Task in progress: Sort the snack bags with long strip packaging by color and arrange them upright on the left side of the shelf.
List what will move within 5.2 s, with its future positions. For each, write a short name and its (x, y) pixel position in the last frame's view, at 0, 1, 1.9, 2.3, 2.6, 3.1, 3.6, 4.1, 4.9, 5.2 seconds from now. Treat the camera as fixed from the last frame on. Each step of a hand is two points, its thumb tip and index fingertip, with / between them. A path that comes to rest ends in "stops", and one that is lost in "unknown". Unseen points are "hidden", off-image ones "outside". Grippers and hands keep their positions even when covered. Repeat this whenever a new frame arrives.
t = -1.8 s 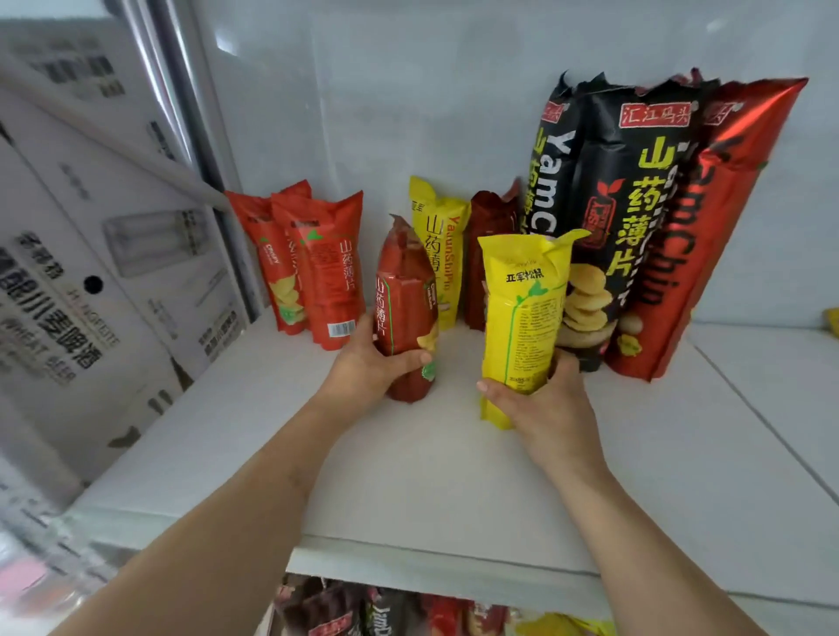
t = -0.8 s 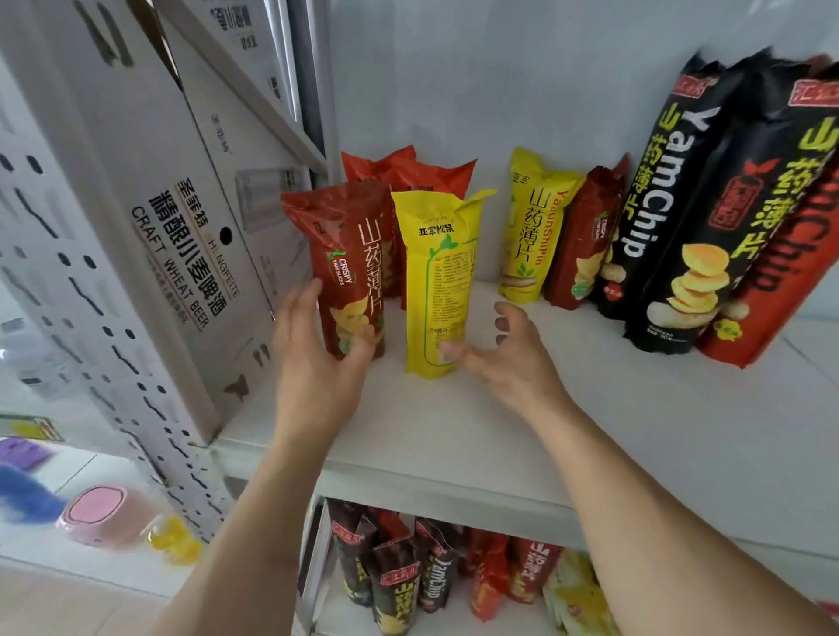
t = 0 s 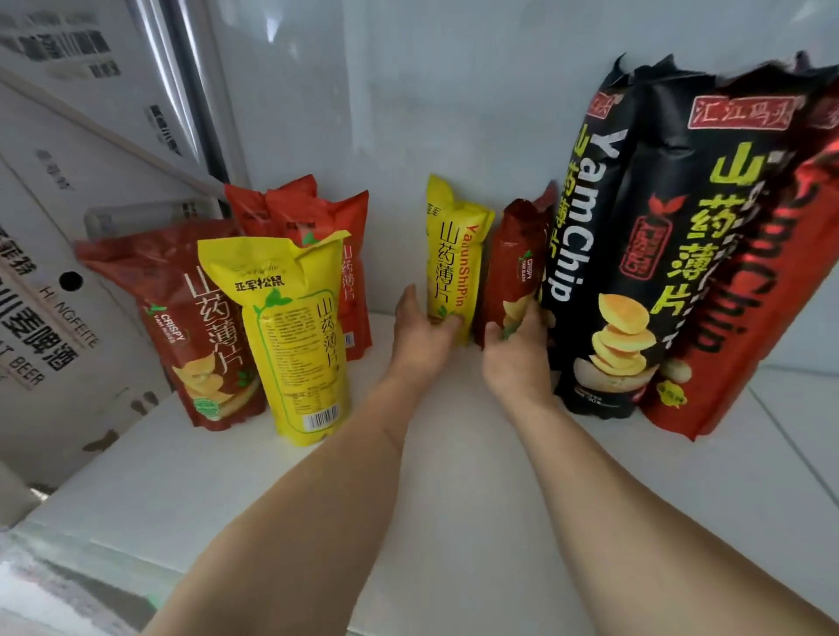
small yellow chip bag: (455, 258) (419, 340) (221, 392) (253, 419) stops
small dark red chip bag: (514, 269) (516, 356) (365, 417) stops
tall black YamChip bag: (669, 243) (669, 243) (669, 243) (669, 243) (647, 247) (559, 306) (532, 327) (559, 345) stops
tall red YamChip bag: (760, 282) (760, 282) (760, 282) (760, 282) (770, 258) (748, 293) (731, 324) (783, 299) (661, 287) (672, 289)
tall red YamChip bag: hidden hidden hidden hidden hidden outside outside outside (756, 237) (784, 243)
left hand: (462, 317)/(412, 286) (451, 410)/(420, 367) (280, 476)/(201, 432) (668, 402)/(593, 342) (688, 363)/(608, 313) (610, 449)/(554, 400) (593, 475)/(487, 410) (826, 471)/(697, 382) (735, 405)/(607, 341) (720, 460)/(650, 373)
right hand: (489, 321)/(527, 296) (478, 402)/(522, 373) (405, 479)/(462, 411) (752, 375)/(798, 352) (711, 355)/(759, 307) (732, 422)/(750, 365) (708, 461)/(724, 398) (826, 333)/(737, 331) (694, 313)/(744, 271) (709, 346)/(753, 292)

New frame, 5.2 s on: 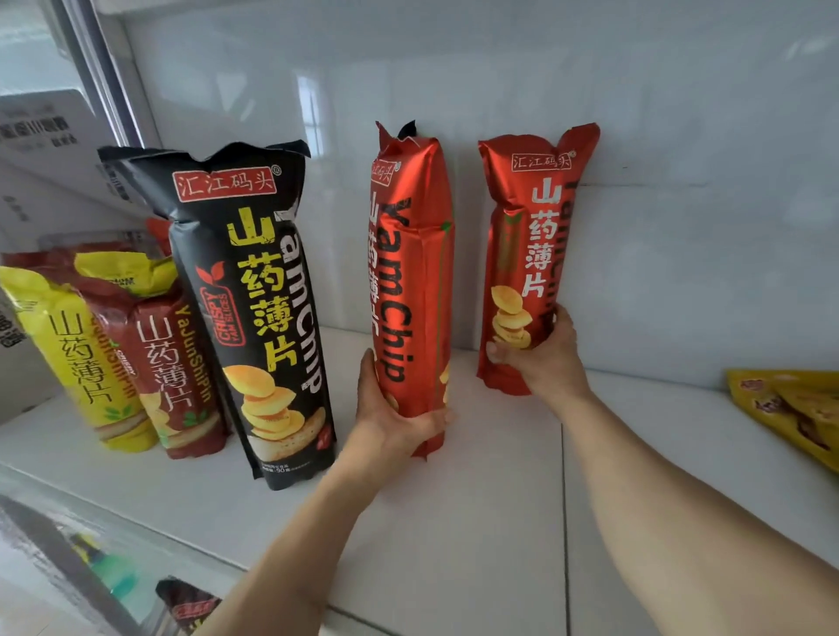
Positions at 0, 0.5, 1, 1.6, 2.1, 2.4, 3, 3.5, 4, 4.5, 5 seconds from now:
tall black YamChip bag: (249, 315) (249, 315) (249, 315) (249, 315) (249, 315) (249, 315) (249, 315) (249, 315) (249, 315) (249, 315) (276, 288)
tall red YamChip bag: (412, 291) (437, 296) (459, 298) (481, 288) (487, 287) (495, 287) (513, 281) (526, 282) (531, 282) (513, 269) (513, 269)
tall red YamChip bag: (527, 260) (534, 259) (541, 260) (549, 257) (557, 258) (562, 258) (572, 258) (575, 259) (589, 132) stops
left hand: (454, 425)/(404, 356) (476, 420)/(407, 343) (477, 434)/(441, 364) (488, 424)/(469, 362) (503, 415)/(472, 353) (509, 408)/(478, 353) (526, 394)/(490, 348) (534, 393)/(503, 347) (523, 402)/(472, 360) (387, 433)/(390, 422) (335, 393)/(224, 329)
right hand: (484, 342)/(541, 301) (498, 351)/(536, 318) (512, 364)/(540, 332) (519, 362)/(541, 328) (568, 202)/(603, 181) (544, 194)/(566, 176) (559, 183)/(569, 182) (570, 183)/(579, 182) (594, 298)/(587, 322) (445, 381)/(449, 381) (387, 233)/(427, 219)

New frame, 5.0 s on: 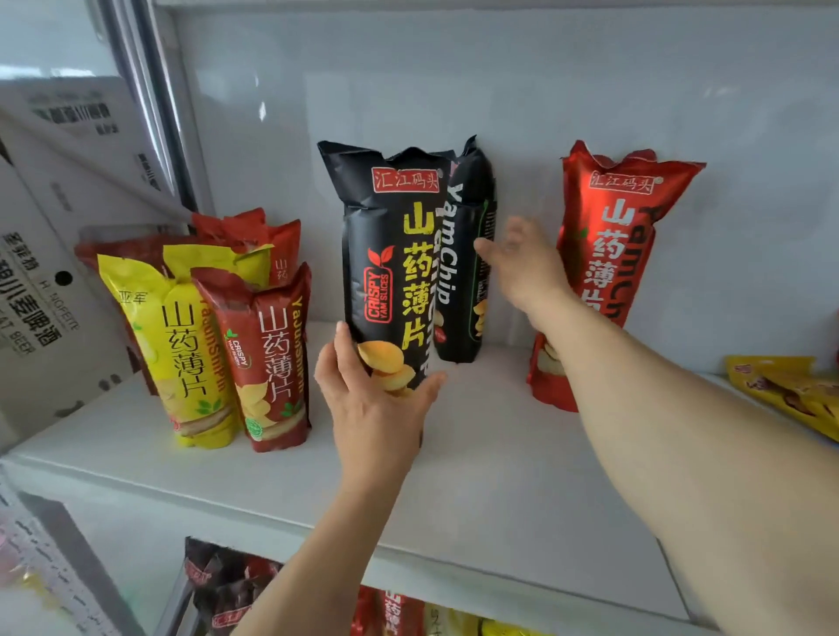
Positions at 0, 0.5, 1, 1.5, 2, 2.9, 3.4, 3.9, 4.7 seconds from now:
tall black YamChip bag: (391, 282) (377, 295) (380, 286) (382, 288) (384, 287) (392, 287) (411, 276) (463, 269) (492, 266)
tall black YamChip bag: (464, 249) (463, 252) (460, 255) (466, 255) (464, 253) (491, 254) (499, 256) (528, 250) (528, 250)
left hand: (442, 379)/(342, 321) (418, 372)/(335, 317) (399, 362)/(368, 324) (414, 375)/(378, 329) (421, 382)/(379, 335) (416, 381)/(388, 340) (431, 366)/(401, 330) (472, 351)/(449, 320) (494, 349)/(450, 326)
right hand: (478, 235)/(503, 224) (437, 224)/(490, 196) (458, 235)/(495, 217) (462, 219)/(507, 187) (422, 298)/(485, 267) (463, 334)/(496, 318) (488, 360)/(498, 356) (494, 355)/(503, 359) (492, 368)/(497, 373)

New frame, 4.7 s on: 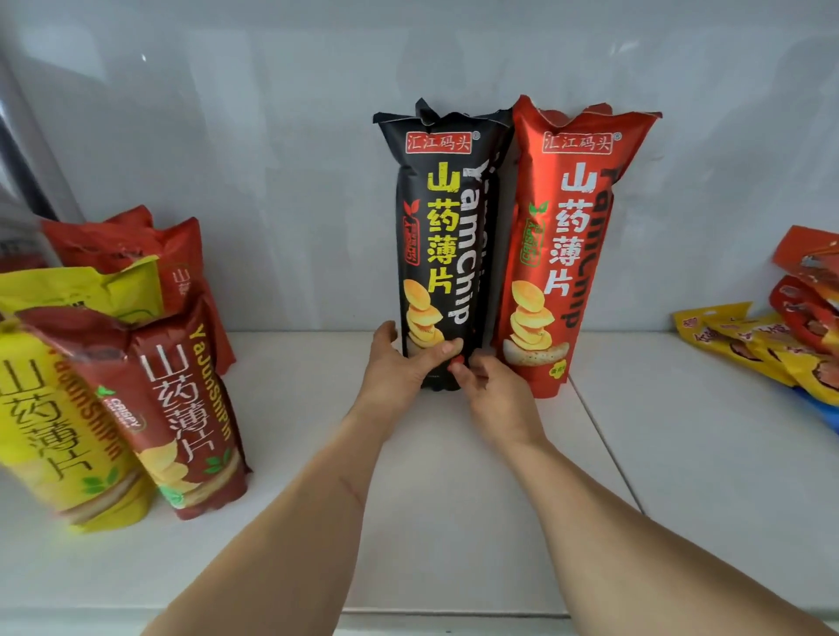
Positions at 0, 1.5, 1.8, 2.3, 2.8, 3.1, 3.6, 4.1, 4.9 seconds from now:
small dark red chip bag: outside outside outside outside outside outside (142, 470) (202, 394) (260, 342)
small dark red chip bag: (164, 409) (188, 399) (178, 397) (185, 400) (263, 378) (297, 376) (325, 345) (345, 320) (353, 291)
left hand: (456, 343)/(402, 321) outside outside (65, 402)/(1, 373) outside outside/(7, 564) (223, 519)/(201, 447) (253, 447)/(233, 408) (286, 383)/(270, 356)
right hand: (455, 363)/(461, 366) (145, 446)/(213, 370) (144, 441)/(199, 374) (149, 446)/(207, 378) (219, 420)/(289, 365) (258, 413)/(313, 364) (271, 446)/(336, 389) (304, 352)/(359, 328) (330, 252)/(354, 228)

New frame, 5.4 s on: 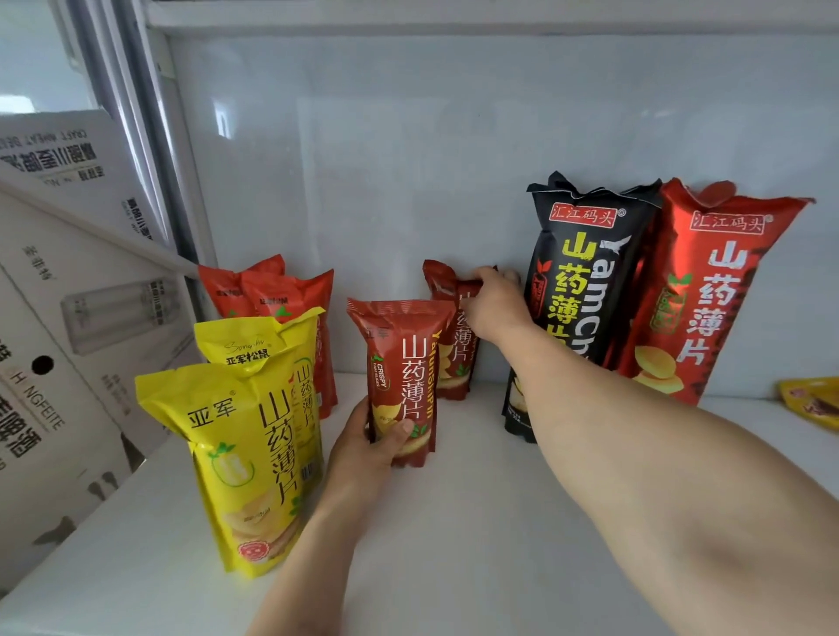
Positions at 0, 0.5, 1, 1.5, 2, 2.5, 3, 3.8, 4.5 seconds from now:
small dark red chip bag: (401, 378) (422, 360) (446, 349) (451, 350) (458, 351) (465, 351) stops
small yellow chip bag: (275, 348) (275, 348) (275, 348) (275, 348) (275, 348) (275, 348) (275, 348) (267, 333) (297, 321)
small yellow chip bag: (243, 466) (243, 466) (243, 466) (243, 466) (243, 466) (243, 466) (254, 453) (268, 439) (292, 429)
small dark red chip bag: (456, 330) (462, 334) (458, 274) stops
left hand: (413, 418)/(391, 392) (431, 402)/(409, 374) (461, 394)/(441, 363) (473, 403)/(455, 374) (433, 444)/(416, 416) (330, 523)/(323, 505) (281, 493)/(252, 460) (268, 488)/(276, 426) (250, 458)/(284, 389)
right hand: (466, 298)/(472, 273) (470, 258)/(478, 255) (460, 288)/(479, 294) (474, 301)/(499, 305) (467, 318)/(491, 346) (362, 409)/(370, 406) (309, 312)/(291, 333) (315, 344)/(285, 358) (263, 501)/(351, 408)

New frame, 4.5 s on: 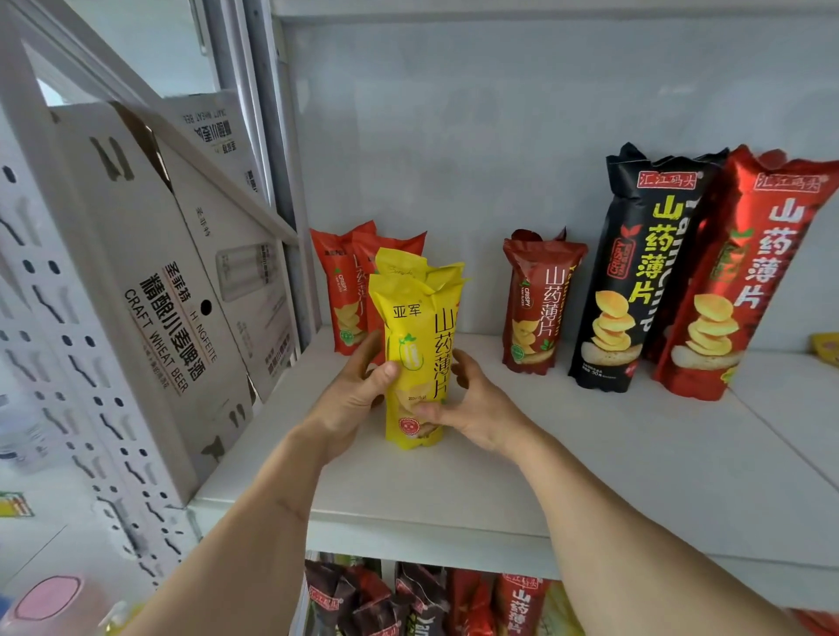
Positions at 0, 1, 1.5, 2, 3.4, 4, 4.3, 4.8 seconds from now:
small yellow chip bag: (419, 269) (469, 243) (471, 237) (476, 238) (449, 272) stops
small yellow chip bag: (417, 358) (472, 314) (470, 304) (475, 303) stops
small bright red chip bag: (389, 249) (389, 249) (389, 249) (389, 249) (380, 293) (376, 296) (376, 299) (374, 292)
left hand: (409, 368)/(400, 329) (473, 335)/(458, 323) (473, 322)/(461, 314) (471, 321)/(461, 314) (348, 289)/(351, 284) (328, 296)/(344, 298) (327, 287)/(350, 292) (346, 284)/(341, 290)
right hand: (408, 408)/(450, 348) (462, 367)/(484, 354) (466, 351)/(483, 352) (469, 350)/(491, 357) (376, 346)/(413, 319) (364, 345)/(410, 318) (372, 350)/(400, 323) (359, 353)/(407, 318)

